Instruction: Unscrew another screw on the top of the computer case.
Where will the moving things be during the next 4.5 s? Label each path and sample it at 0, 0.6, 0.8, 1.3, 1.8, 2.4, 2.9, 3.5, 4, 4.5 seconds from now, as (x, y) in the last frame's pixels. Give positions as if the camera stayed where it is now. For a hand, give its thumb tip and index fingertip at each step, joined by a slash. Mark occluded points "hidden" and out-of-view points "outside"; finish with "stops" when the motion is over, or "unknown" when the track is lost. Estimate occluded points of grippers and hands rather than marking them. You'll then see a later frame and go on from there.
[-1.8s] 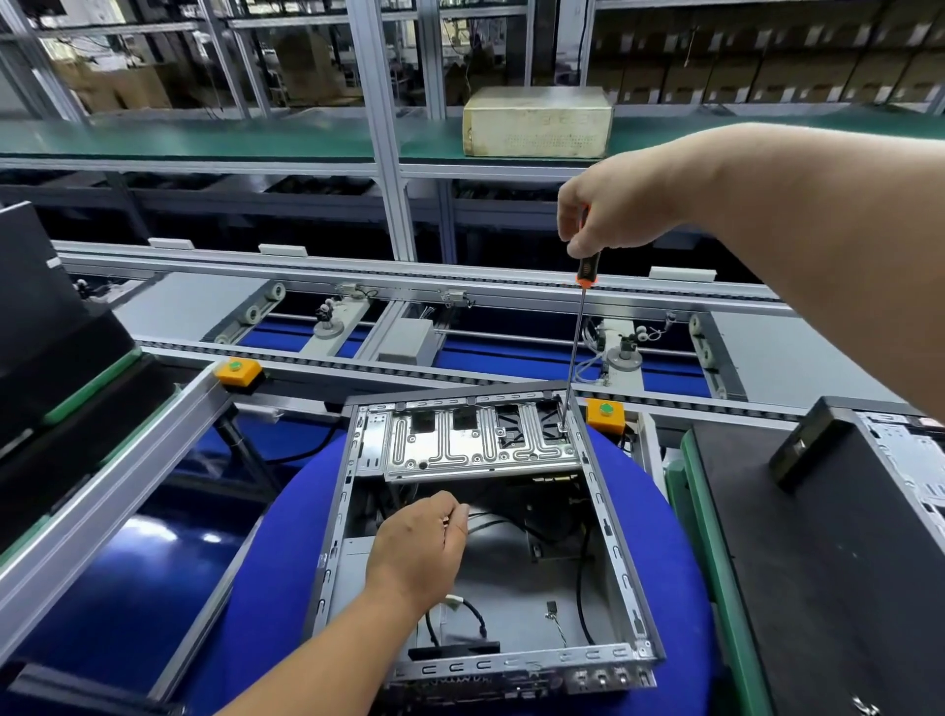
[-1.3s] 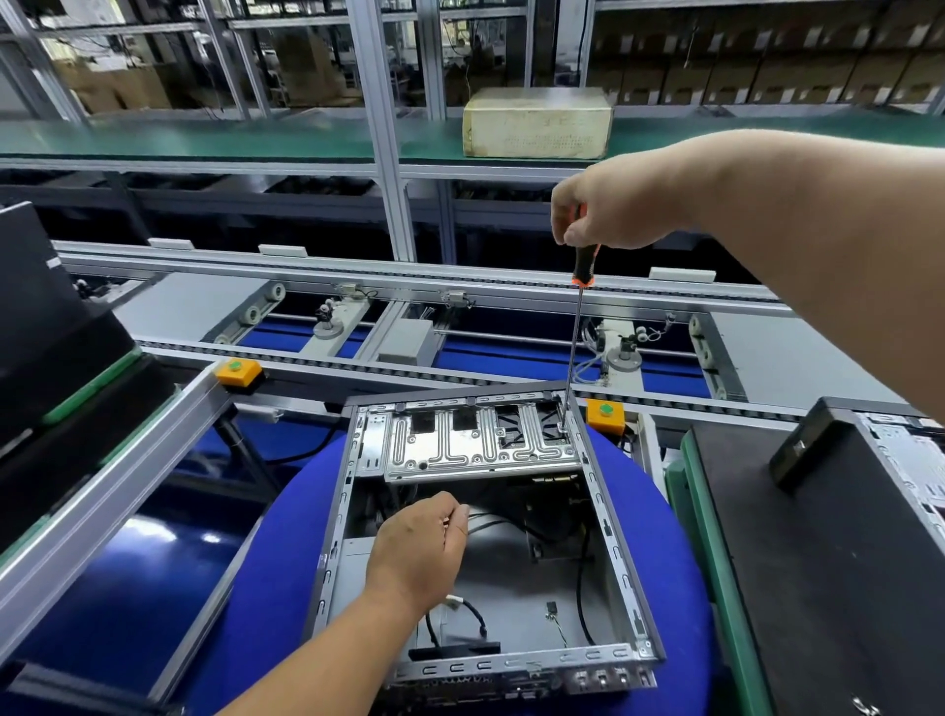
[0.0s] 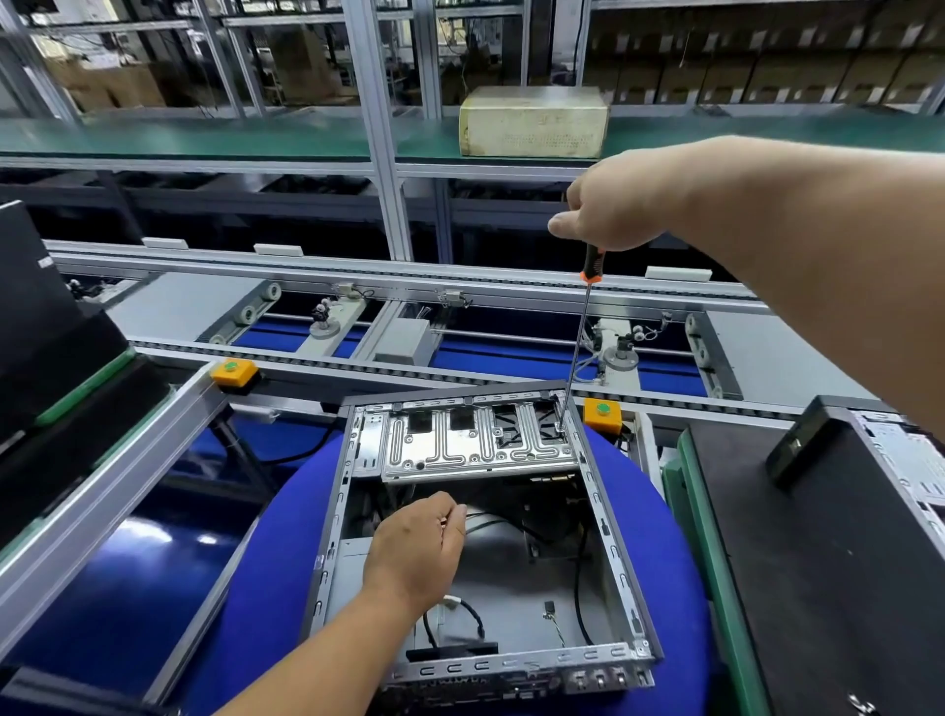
orange and black long screwdriver: (591, 282) (574, 289) (587, 281) (580, 282) (581, 284) (589, 284) (573, 288) (606, 299) (634, 325) (654, 392)
left hand: (457, 505)/(444, 538) (457, 505)/(445, 537) (457, 506)/(445, 538) (457, 506)/(444, 538) (457, 505)/(444, 538) (457, 505)/(445, 537) (457, 506)/(445, 537) (459, 505)/(446, 536) (399, 455)/(434, 471) (442, 469)/(460, 465)
right hand: (554, 223)/(595, 224) (578, 249)/(550, 251) (554, 238)/(593, 224) (589, 225)/(550, 226) (544, 212)/(580, 222) (553, 233)/(589, 222) (580, 252)/(554, 237) (601, 272)/(598, 239) (663, 296)/(691, 258) (691, 367)/(714, 337)

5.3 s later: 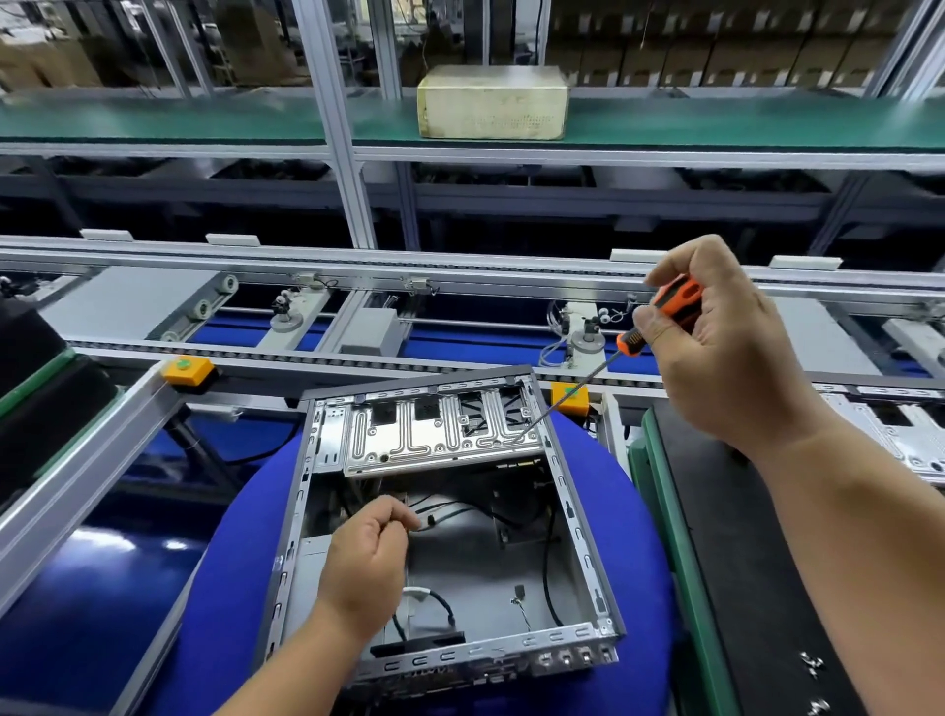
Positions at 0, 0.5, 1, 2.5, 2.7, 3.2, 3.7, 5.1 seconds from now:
orange and black long screwdriver: (626, 344) (626, 335) (560, 363) (550, 281) (554, 280) (544, 285) (556, 280) (560, 283)
left hand: (394, 526)/(421, 526) (400, 531)/(426, 532) (403, 534)/(427, 532) (406, 537)/(434, 538) (407, 538)/(434, 541) (409, 540)/(433, 546) stops
right hand: (641, 305)/(654, 285) (637, 296)/(643, 278) (553, 343)/(559, 327) (536, 229)/(538, 244) (520, 213)/(548, 235) (538, 241)/(522, 238) (529, 222)/(556, 228) (524, 211)/(570, 222)

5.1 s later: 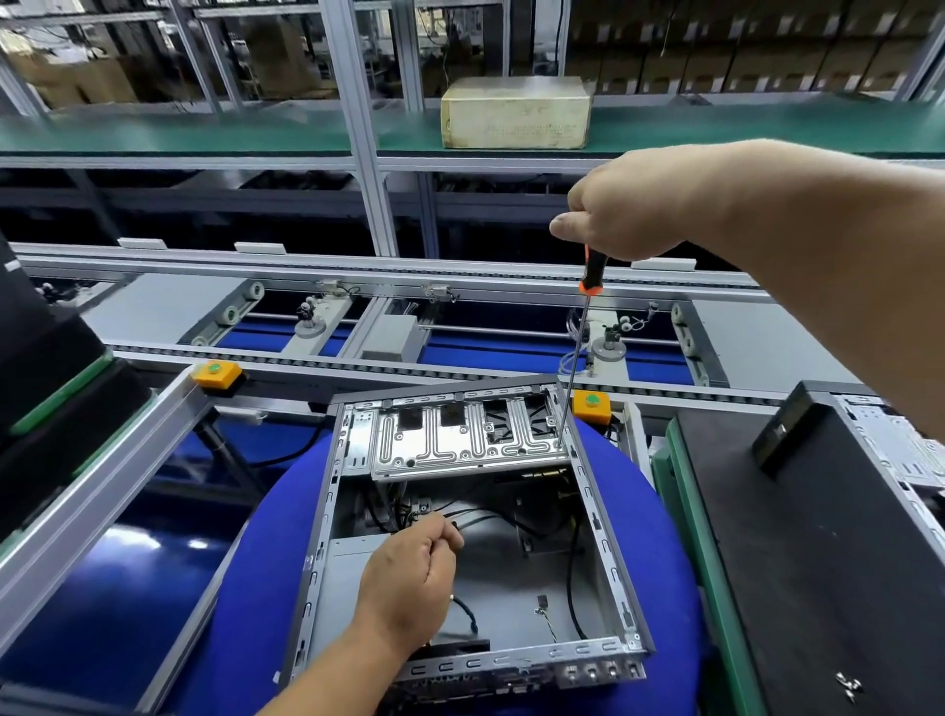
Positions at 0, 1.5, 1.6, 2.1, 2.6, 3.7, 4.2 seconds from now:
orange and black long screwdriver: (589, 292) (580, 293) (583, 292) (568, 298) (572, 296) (582, 297) (591, 291)
right hand: (555, 223)/(600, 232) (551, 254)/(553, 245) (541, 235)/(579, 234) (560, 252)/(544, 257) (539, 235)/(568, 245) (575, 249)/(544, 257) (563, 227)/(591, 238)

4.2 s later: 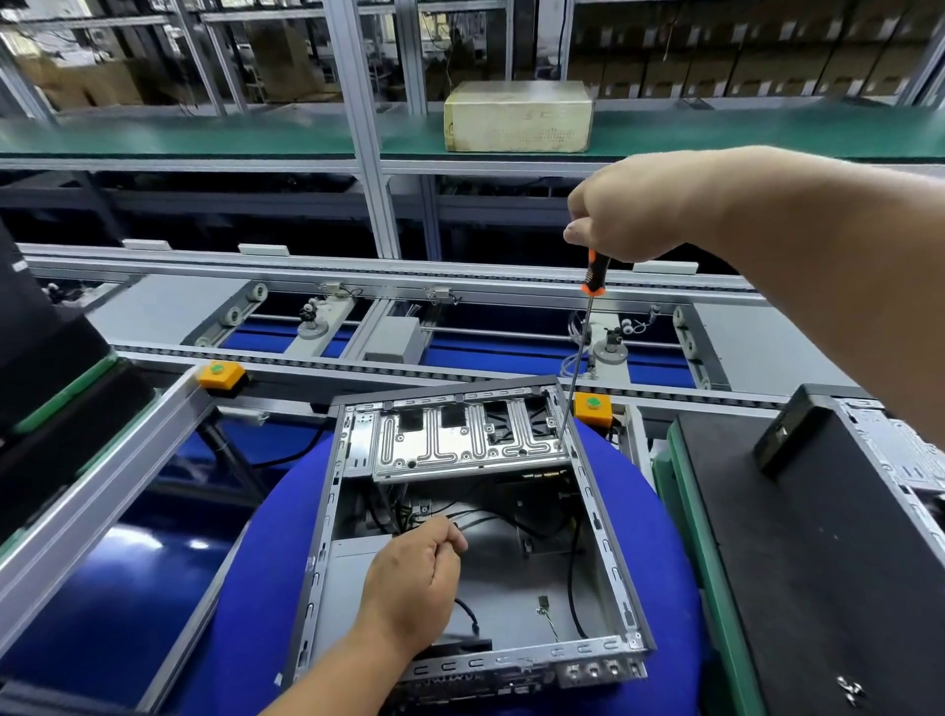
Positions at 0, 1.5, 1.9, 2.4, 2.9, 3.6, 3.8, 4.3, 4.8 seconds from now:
orange and black long screwdriver: (592, 294) (572, 300) (566, 300) (573, 300) (576, 304) (590, 307) (599, 296) (589, 335) (601, 429)
left hand: (443, 548)/(464, 559) (440, 549)/(462, 558) (439, 549)/(460, 559) (441, 550)/(461, 559) (441, 551)/(461, 561) (443, 552)/(462, 562) (441, 550)/(461, 561) (385, 489)/(418, 493) (387, 456)/(403, 453)
right hand: (565, 230)/(593, 241) (534, 251)/(559, 252) (539, 246)/(550, 255) (549, 253)/(558, 245) (558, 255)/(557, 255) (567, 252)/(587, 247) (578, 237)/(601, 233) (632, 275)/(638, 290) (653, 397)/(650, 410)

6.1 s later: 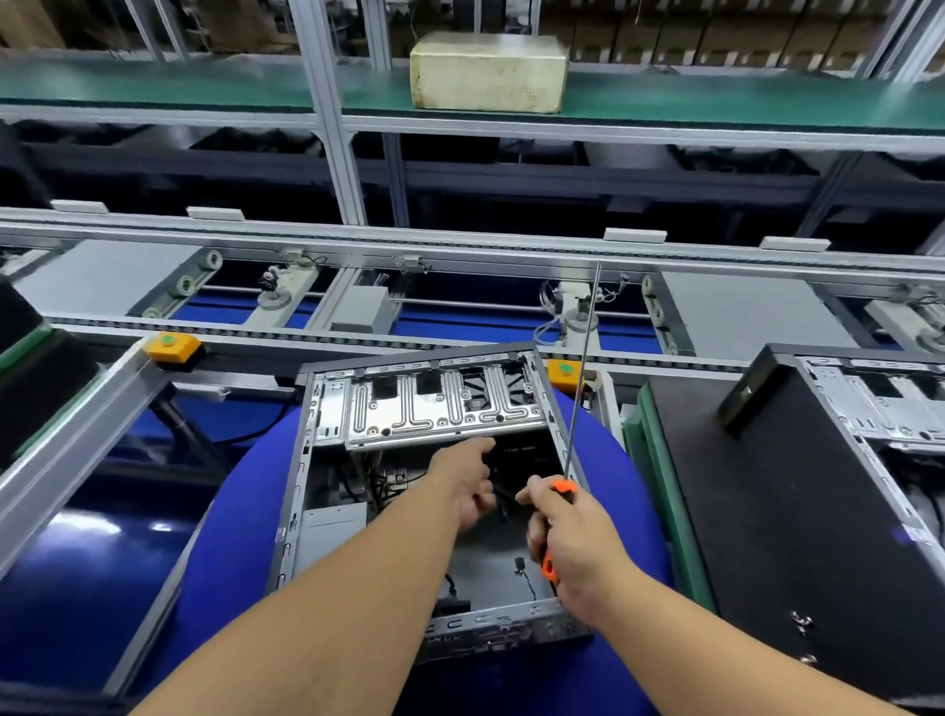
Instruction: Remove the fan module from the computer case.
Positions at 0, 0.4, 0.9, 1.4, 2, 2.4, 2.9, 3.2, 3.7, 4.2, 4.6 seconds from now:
orange and black long screwdriver: (567, 469) (559, 470) (561, 472) (556, 461) (509, 498) (510, 510) (502, 512) (495, 516) (385, 461) (304, 468) (310, 473)
open metal computer case: (431, 495) (431, 495) (431, 495) (425, 504) (407, 514) (405, 510) (398, 502) (403, 501) (403, 501) (403, 493) (407, 490)
hard drive with green circuit board: hidden (515, 454) (481, 482) (437, 447) (247, 370) (249, 442) (282, 467) (271, 465) (274, 465) (285, 465) (295, 465)
left hand: (493, 450)/(494, 452) (488, 457)/(487, 465) (461, 510)/(458, 514) (410, 485)/(406, 498) (243, 409)/(233, 428) (244, 460)/(245, 477) (264, 484)/(235, 496) (263, 465)/(265, 470) (264, 456)/(290, 443) (284, 449)/(302, 442) (298, 447)/(320, 437)
right hand: (531, 479)/(518, 503) (527, 478)/(515, 502) (525, 483)/(521, 512) (517, 461)/(510, 439) (474, 502)/(472, 468) (481, 515)/(491, 482) (478, 514)/(490, 486) (470, 521)/(479, 491) (362, 469)/(358, 474) (277, 483)/(279, 499) (280, 485)/(286, 503)

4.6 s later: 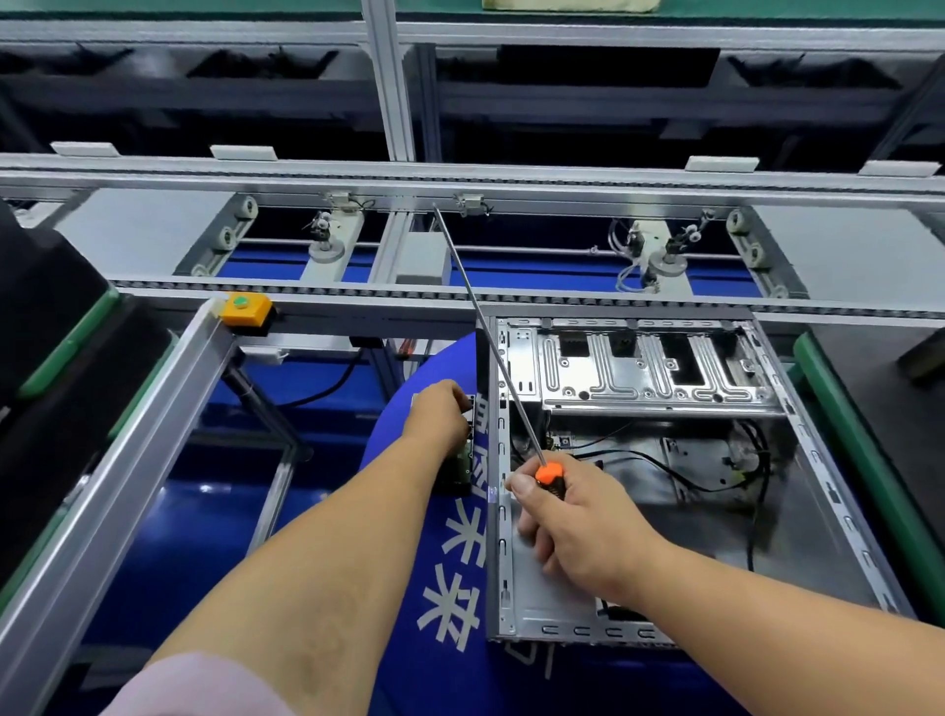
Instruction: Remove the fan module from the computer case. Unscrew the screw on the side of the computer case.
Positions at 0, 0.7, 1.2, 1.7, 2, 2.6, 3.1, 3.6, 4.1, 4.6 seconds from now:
orange and black long screwdriver: (543, 461) (540, 461) (543, 463) (546, 466) (547, 470) (543, 464) (592, 427) (557, 452) (483, 589) outside
hard drive with green circuit board: (464, 441) (447, 437) (447, 437) (443, 443) (443, 445) stops
left hand: (443, 419)/(466, 407) (427, 456)/(448, 445) (439, 451)/(452, 439) (440, 456)/(457, 437) (424, 457)/(456, 428) (391, 430)/(411, 421) (532, 439)/(544, 445) (522, 480)/(548, 506) (461, 613)/(487, 648) outside
right hand: (515, 476)/(518, 495) (510, 474)/(514, 501) (515, 479)/(517, 503) (518, 482)/(521, 506) (518, 481)/(521, 507) (516, 481)/(518, 504) (550, 432)/(541, 448) (526, 454)/(498, 474) (506, 502)/(493, 496) (480, 570)/(473, 596)

